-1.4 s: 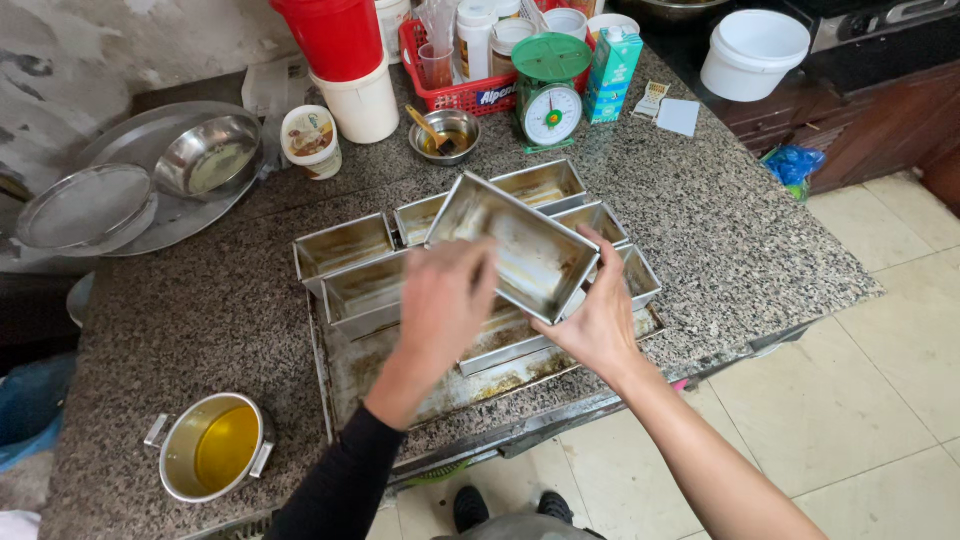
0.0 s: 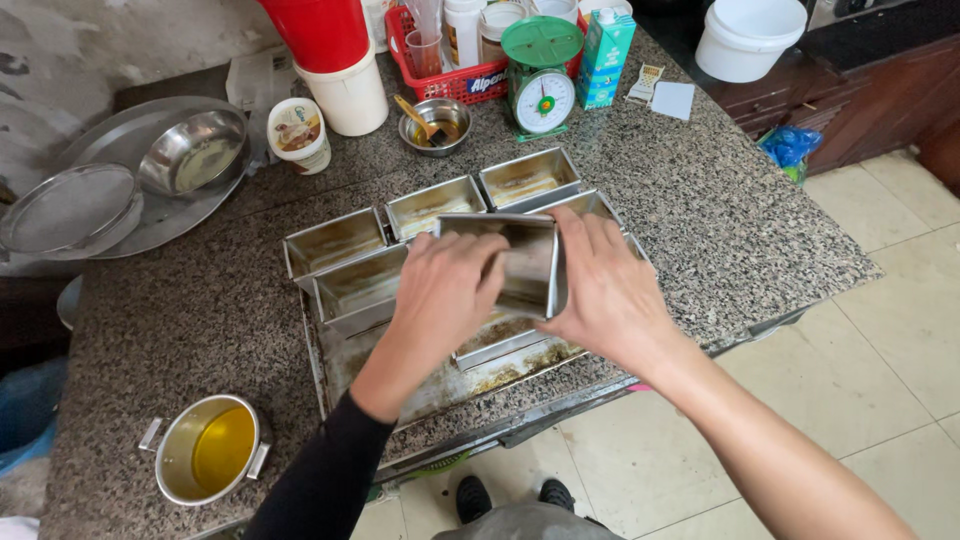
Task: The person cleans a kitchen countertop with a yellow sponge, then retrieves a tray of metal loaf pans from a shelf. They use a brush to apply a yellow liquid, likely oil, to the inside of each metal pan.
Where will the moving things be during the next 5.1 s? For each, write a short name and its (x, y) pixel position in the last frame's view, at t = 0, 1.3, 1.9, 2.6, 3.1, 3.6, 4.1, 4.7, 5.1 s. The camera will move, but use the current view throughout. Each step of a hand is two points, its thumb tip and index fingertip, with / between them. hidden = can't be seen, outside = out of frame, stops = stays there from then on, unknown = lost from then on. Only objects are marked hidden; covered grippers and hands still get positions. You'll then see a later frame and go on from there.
metal loaf pan: (507, 262) (492, 249) (488, 245) (588, 179) (568, 176) (589, 184) (562, 188) (550, 208) (454, 238)
dark-handled pastry brush: (489, 267) hidden hidden (617, 294) (605, 252) (617, 300) (604, 255) (567, 263) (285, 356)
left hand: (491, 255)/(488, 249) (494, 273)/(492, 268) (489, 273)/(488, 254) (608, 331)/(616, 307) (607, 322)/(624, 271) (610, 332)/(619, 297) (628, 319)/(624, 281) (576, 314)/(573, 284) (299, 355)/(295, 329)
right hand: (545, 318)/(570, 203) (547, 304)/(537, 209) (534, 305)/(534, 205) (581, 255)/(660, 236) (562, 259)/(658, 241) (572, 263)/(677, 237) (603, 257)/(670, 235) (563, 274)/(642, 202) (493, 289)/(522, 195)

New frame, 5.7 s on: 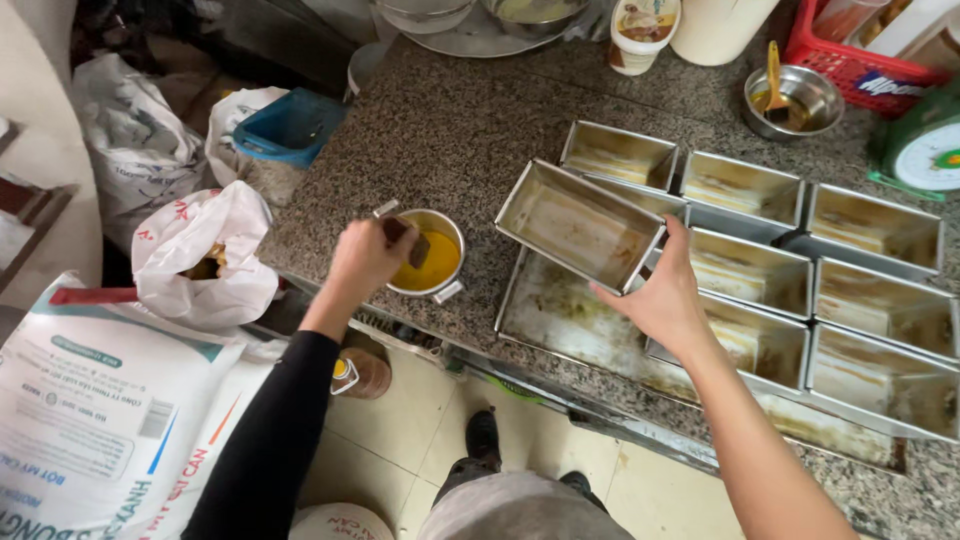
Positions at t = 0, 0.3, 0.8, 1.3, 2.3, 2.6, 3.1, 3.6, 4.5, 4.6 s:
metal loaf pan: (581, 226) (566, 218) (562, 202) (593, 218) (801, 265) (810, 270) (826, 275) (836, 266) (811, 250) (825, 260)
dark-handled pastry brush: (405, 240) (413, 243) (390, 230) (593, 262) (808, 369) (803, 359) (780, 352) (744, 294) (745, 288) (740, 307)
left hand: (412, 233)/(402, 238) (423, 233)/(414, 239) (398, 226)/(404, 211) (582, 284)/(607, 265) (813, 390)/(864, 373) (789, 376)/(841, 360) (767, 356)/(806, 351) (721, 301)/(770, 281) (731, 286)/(754, 271) (719, 311)/(756, 295)
right hand: (593, 286)/(670, 213) (573, 276)/(652, 212) (567, 264)/(646, 194) (628, 290)/(667, 209) (803, 354)/(931, 314) (811, 360)/(943, 319) (825, 361)/(959, 315) (837, 352)/outside (818, 354)/(941, 305) (822, 353)/(938, 302)

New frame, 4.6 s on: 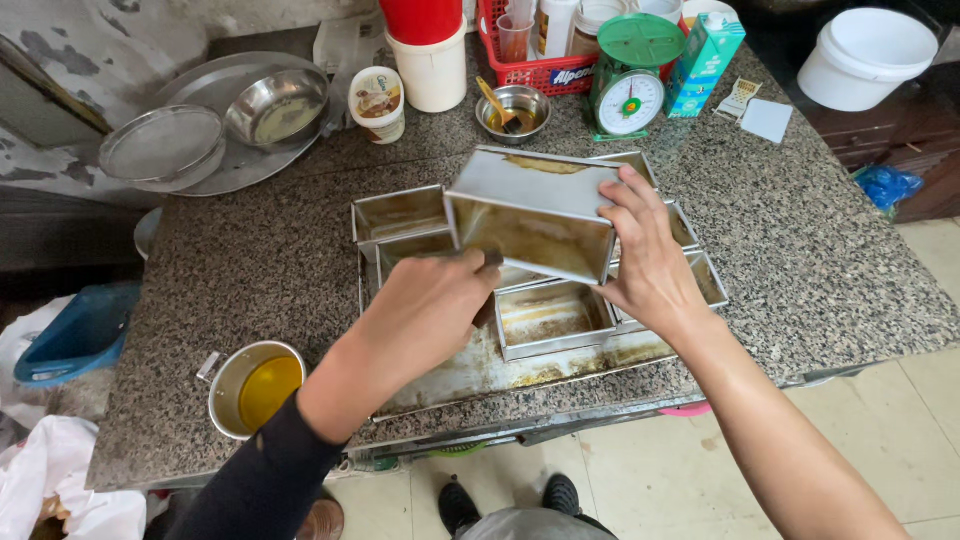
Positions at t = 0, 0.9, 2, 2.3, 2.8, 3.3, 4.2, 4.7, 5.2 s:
metal loaf pan: (534, 214) (502, 225) (499, 232) (506, 228) (517, 219) (514, 214) (508, 214) (514, 215) (482, 218)
dark-handled pastry brush: (487, 282) (536, 312) (487, 275) (471, 277) (506, 316) (512, 294) (456, 278) (467, 294) (493, 281)
left hand: (475, 293)/(493, 267) (530, 309)/(557, 290) (480, 296)/(484, 277) (478, 275)/(493, 255) (516, 311)/(536, 286) (506, 318)/(526, 293) (449, 277)/(468, 248) (480, 301)/(491, 275) (489, 300)/(515, 272)
right hand: (583, 279)/(596, 210) (556, 284)/(579, 217) (556, 297)/(564, 231) (557, 292)/(572, 228) (557, 283)/(578, 222) (564, 283)/(576, 218) (568, 280)/(582, 218) (556, 275)/(581, 208) (548, 284)/(563, 214)

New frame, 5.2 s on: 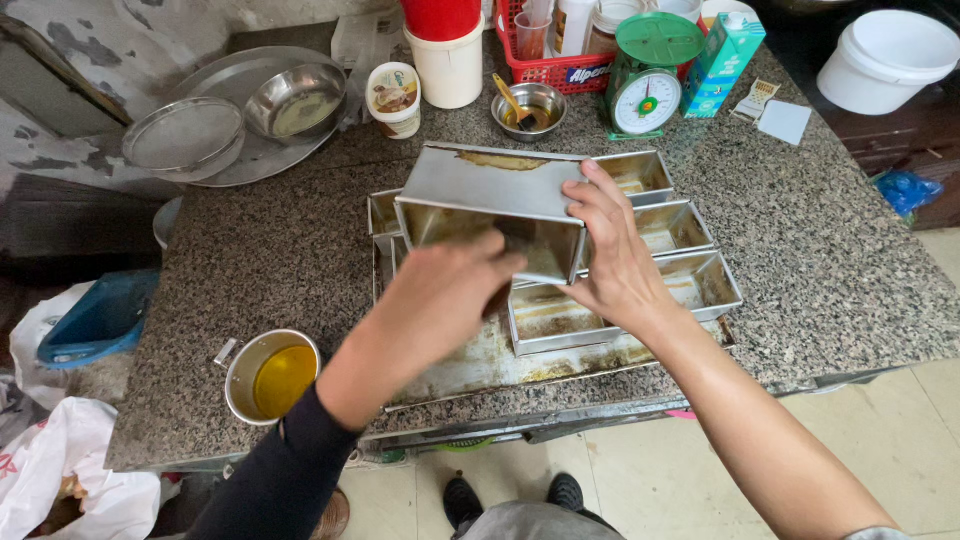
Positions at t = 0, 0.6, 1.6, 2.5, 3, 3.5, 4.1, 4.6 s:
metal loaf pan: (494, 212) (484, 213) (385, 266) (392, 266) (422, 314) (508, 348) (516, 350) (519, 357)
dark-handled pastry brush: (504, 273) (530, 275) (249, 361) (234, 359) (321, 337) (498, 316) (508, 266) (530, 336)
left hand: (499, 291)/(525, 264) (523, 301)/(546, 274) (258, 352)/(257, 358) (240, 350)/(242, 342) (346, 336)/(351, 316) (516, 329)/(519, 317) (545, 288)/(543, 283) (541, 323)/(540, 316)
right hand: (557, 279)/(574, 209) (539, 278)/(569, 206) (417, 313)/(452, 230) (417, 307)/(459, 232) (461, 347)/(463, 252) (558, 368)/(552, 273) (578, 371)/(572, 275) (577, 377)/(564, 277)

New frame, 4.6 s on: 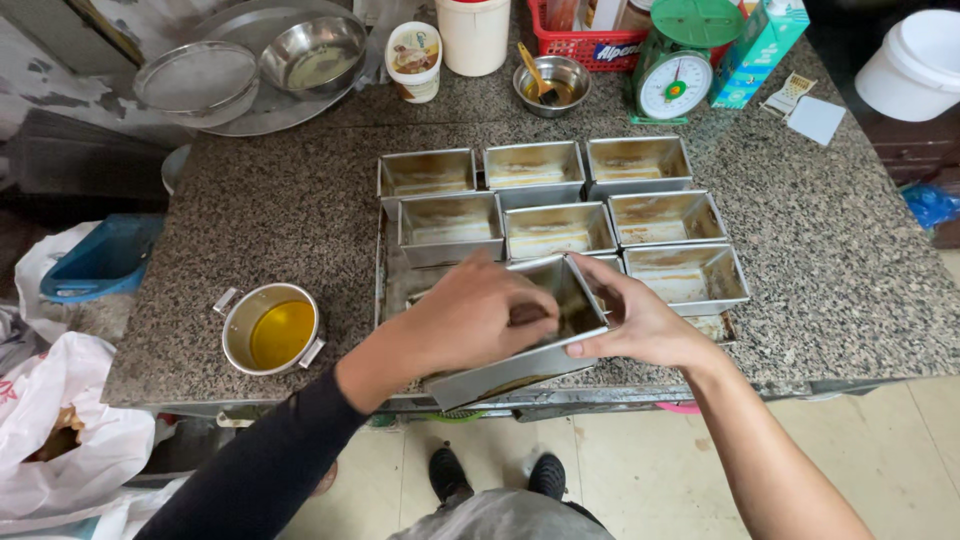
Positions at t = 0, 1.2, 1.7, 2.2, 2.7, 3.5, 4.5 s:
metal loaf pan: (514, 333) (544, 316) (551, 316) (571, 315) (553, 323) (559, 310) (522, 336)
dark-handled pastry brush: (528, 312) (483, 282) (500, 309) (472, 305) (508, 338) (499, 316) (493, 227)
left hand: (540, 300)/(540, 292) (523, 307)/(522, 303) (529, 318)/(529, 310) (513, 319)/(514, 314) (511, 348)/(508, 352) (511, 334)/(515, 327) (509, 259)/(501, 260)
right hand: (572, 357)/(568, 256) (598, 348)/(594, 249) (613, 351)/(605, 242) (629, 348)/(620, 239) (612, 356)/(594, 240) (606, 351)/(590, 232) (592, 353)/(566, 248)

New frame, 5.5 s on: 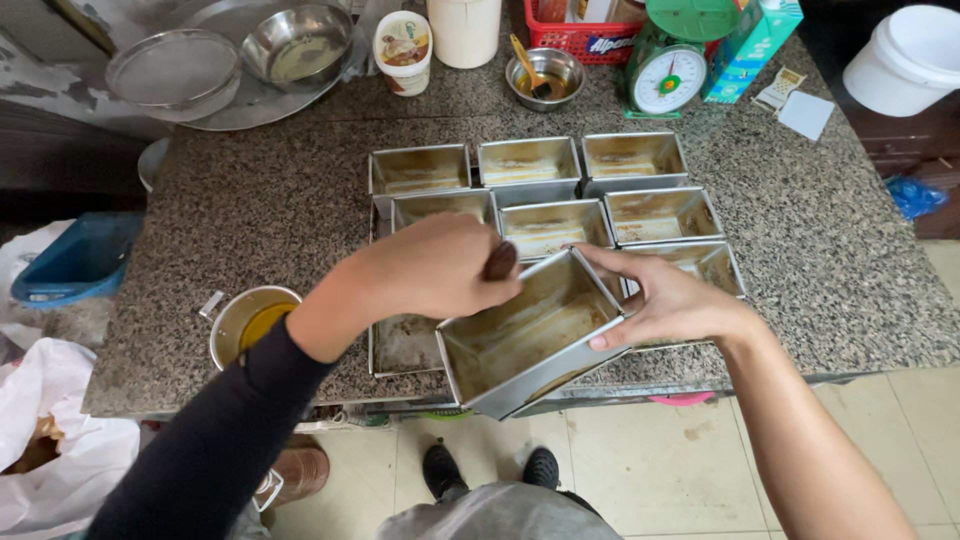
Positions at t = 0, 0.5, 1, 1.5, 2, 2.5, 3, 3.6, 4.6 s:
metal loaf pan: (530, 332) (527, 324) (521, 314) (515, 314) (496, 332) (509, 328) (511, 332) (535, 317) (552, 305)
dark-handled pastry brush: (501, 261) (505, 269) (512, 294) (524, 299) (525, 291) (509, 264) (518, 319) (503, 320) (483, 335)
left hand: (519, 285)/(497, 283) (529, 287)/(528, 287) (527, 310)/(520, 307) (545, 304)/(548, 295) (541, 306)/(539, 300) (542, 292)/(540, 290) (529, 316)/(529, 311) (530, 319)/(525, 315) (497, 334)/(499, 328)
right hand: (598, 347)/(574, 247) (592, 348)/(575, 248) (582, 350)/(578, 240) (573, 355)/(575, 242) (561, 361)/(553, 259) (566, 358)/(556, 258) (572, 357)/(563, 255) (594, 347)/(587, 246) (613, 337)/(595, 227)

